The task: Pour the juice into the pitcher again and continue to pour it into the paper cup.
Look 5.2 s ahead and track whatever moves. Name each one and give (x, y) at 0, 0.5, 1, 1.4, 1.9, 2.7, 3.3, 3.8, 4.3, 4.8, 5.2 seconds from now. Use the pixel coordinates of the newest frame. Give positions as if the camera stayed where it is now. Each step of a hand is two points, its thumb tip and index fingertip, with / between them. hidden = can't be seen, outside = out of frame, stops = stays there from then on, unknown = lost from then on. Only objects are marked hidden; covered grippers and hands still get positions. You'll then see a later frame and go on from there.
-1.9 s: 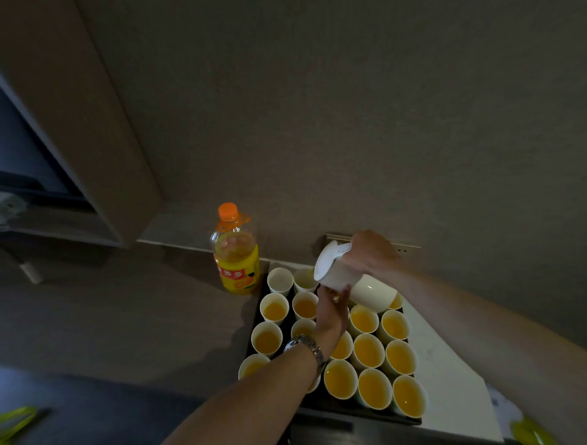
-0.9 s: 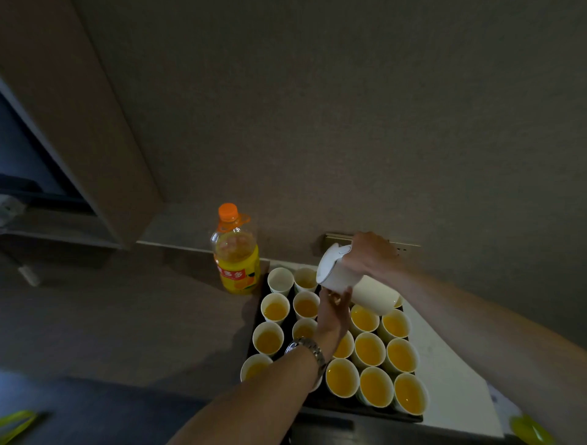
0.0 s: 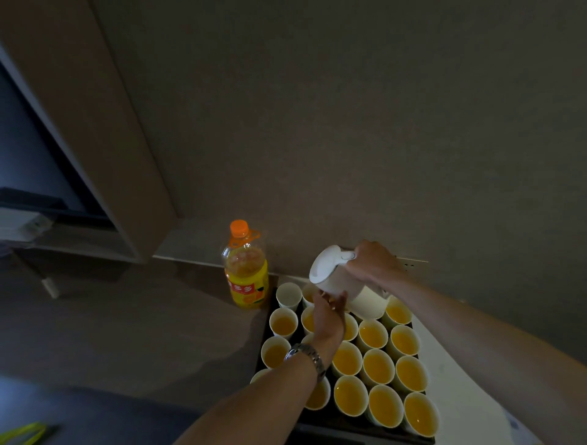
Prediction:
white plastic pitcher: (348, 284) (332, 283) (330, 289) (330, 294) (331, 296) (333, 294) (330, 294) (327, 292) stops
left hand: (346, 291)/(332, 288) (338, 284)/(319, 285) (327, 298)/(318, 297) (334, 295)/(321, 302) (329, 296)/(322, 306) (327, 297)/(321, 293) (323, 298)/(323, 298) (320, 296)/(321, 296) (322, 293)/(324, 292) (320, 296)/(322, 294) (320, 291)/(320, 295)
right hand: (352, 263)/(359, 266) (334, 265)/(339, 268) (320, 264)/(327, 261) (317, 268)/(326, 261) (315, 269)/(324, 262) (317, 265)/(325, 262) (314, 267)/(322, 267) (315, 267)/(320, 267) (318, 268)/(322, 267) (315, 267)/(319, 265) (314, 264)/(321, 264)

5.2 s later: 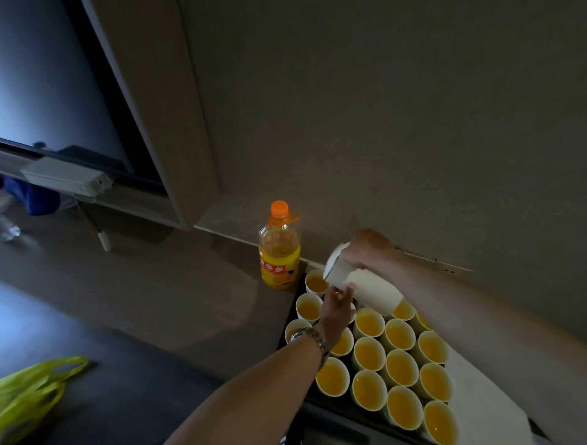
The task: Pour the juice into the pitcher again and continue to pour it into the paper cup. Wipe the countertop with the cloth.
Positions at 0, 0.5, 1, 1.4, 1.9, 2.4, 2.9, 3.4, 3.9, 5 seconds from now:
white plastic pitcher: (361, 281) (361, 274) (362, 265) (336, 272) (274, 282) (256, 291) (260, 298) (263, 296) (253, 299) (253, 299)
left hand: (353, 283)/(351, 287) (360, 288)/(353, 275) (357, 288)/(351, 261) (325, 275)/(334, 276) (245, 269)/(267, 272) (223, 267)/(237, 276) (235, 271)/(244, 280) (242, 272)/(247, 279) (278, 262)/(277, 273) (494, 315)/(491, 333)
right hand: (351, 254)/(357, 256) (354, 249)/(364, 246) (381, 266)/(380, 245) (342, 261)/(366, 244) (290, 266)/(288, 261) (266, 279)/(280, 278) (273, 287)/(280, 285) (280, 281)/(284, 285) (313, 279)/(303, 285) (495, 325)/(482, 338)

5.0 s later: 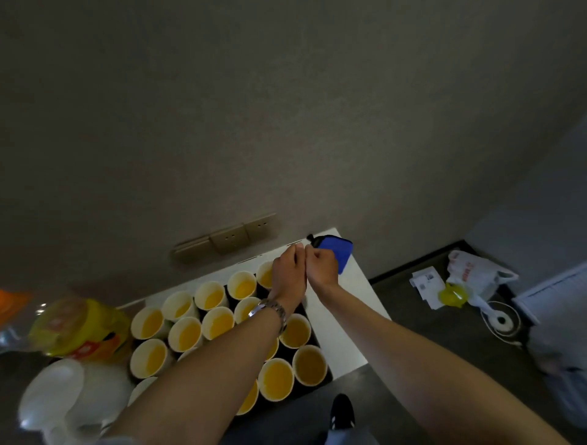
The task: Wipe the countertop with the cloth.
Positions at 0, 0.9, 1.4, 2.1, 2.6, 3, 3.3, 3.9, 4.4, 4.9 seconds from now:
blue cloth with black trim: (337, 250) (334, 257) (331, 246) (332, 231) (339, 243) (342, 266) (336, 264) (332, 267) (316, 250) (325, 267)
left hand: (298, 244)/(304, 262) (325, 259)/(310, 258) (319, 245)/(320, 241) (322, 216)/(322, 213) (334, 231)/(316, 213) (323, 235)/(319, 239) (306, 250)/(294, 247) (333, 295)/(325, 267) (320, 258)/(307, 244) (330, 277)/(315, 259)
right hand: (309, 248)/(303, 268) (349, 254)/(352, 252) (338, 255)/(347, 235) (343, 234)/(333, 229) (331, 226)/(336, 234) (343, 282)/(342, 273) (352, 261)/(354, 253) (335, 281)/(332, 263) (319, 259)/(313, 241) (326, 280)/(321, 257)

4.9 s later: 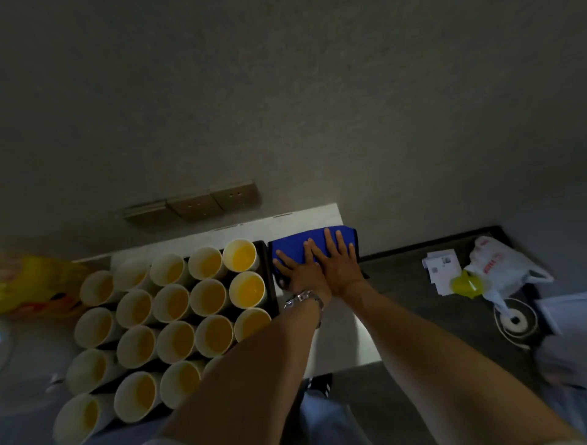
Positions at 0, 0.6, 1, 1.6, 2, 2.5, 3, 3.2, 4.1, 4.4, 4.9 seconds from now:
blue cloth with black trim: (314, 250) (328, 308) (338, 341) (343, 394) (329, 376) (246, 345) (178, 329) (169, 328) (94, 383) (59, 388) (60, 411)
left hand: (317, 264)/(304, 240) (327, 332)/(314, 298) (330, 372)/(317, 332) (333, 364)/(327, 357) (319, 344)/(320, 350) (223, 303)/(217, 307) (161, 271)/(166, 286) (155, 274)/(159, 282) (65, 337)/(69, 322) (24, 340)/(41, 346) (57, 365)/(49, 374)
right hand: (313, 266)/(312, 238) (322, 336)/(327, 295) (328, 376)/(328, 328) (344, 369)/(341, 359) (343, 336)/(330, 329) (261, 295)/(248, 295) (235, 249)/(229, 258) (231, 246)/(228, 255) (255, 274)/(266, 281) (264, 282)/(274, 289) (282, 290)/(292, 301)

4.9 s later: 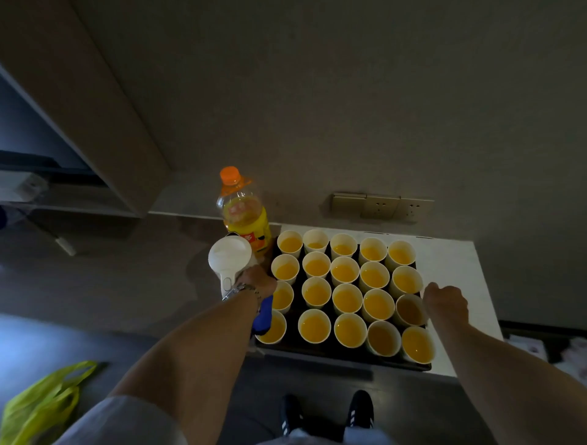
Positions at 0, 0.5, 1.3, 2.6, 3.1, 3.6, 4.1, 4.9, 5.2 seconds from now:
blue cloth with black trim: (263, 315) (261, 315) (267, 303) (271, 300) (272, 299) stops
left hand: (267, 282)/(265, 286) (261, 292)/(261, 295) (258, 284)/(253, 284) (262, 279)/(261, 288) (260, 278)/(261, 288) (263, 278)/(265, 289) (268, 284)/(268, 290) (266, 279)/(266, 290) (263, 280)/(265, 292)
right hand: (437, 290)/(440, 303) (434, 297)/(432, 317) (436, 287)/(431, 312) (433, 283)/(435, 309) (432, 283)/(436, 308) (431, 283)/(435, 307) (430, 278)/(435, 302) (434, 274)/(438, 297) (435, 273)/(438, 298)

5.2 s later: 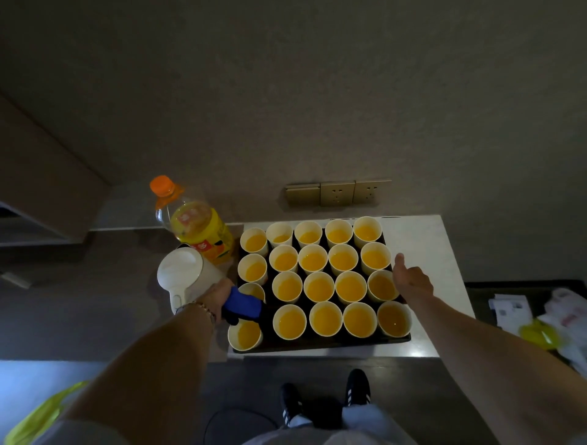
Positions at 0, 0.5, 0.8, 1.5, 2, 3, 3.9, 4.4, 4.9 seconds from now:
blue cloth with black trim: (243, 306) (246, 303) (251, 300) (284, 287) (300, 283) (313, 281) (303, 284) stops
black tray of paper cups: (318, 285) (321, 282) (327, 281) (362, 270) (379, 266) (393, 267) stops
left hand: (225, 287)/(230, 298) (238, 286)/(240, 292) (234, 276)/(241, 292) (271, 271)/(272, 277) (287, 267)/(287, 273) (302, 265)/(304, 273) (295, 283)/(297, 278) (296, 275)/(294, 277) (294, 275)/(294, 278)
right hand: (398, 255)/(406, 279) (402, 253)/(409, 277) (408, 252)/(414, 277) (448, 245)/(449, 269) (467, 240)/(462, 261) (483, 242)/(478, 262) (480, 241)/(462, 261) (474, 240)/(462, 259) (472, 239)/(462, 256)

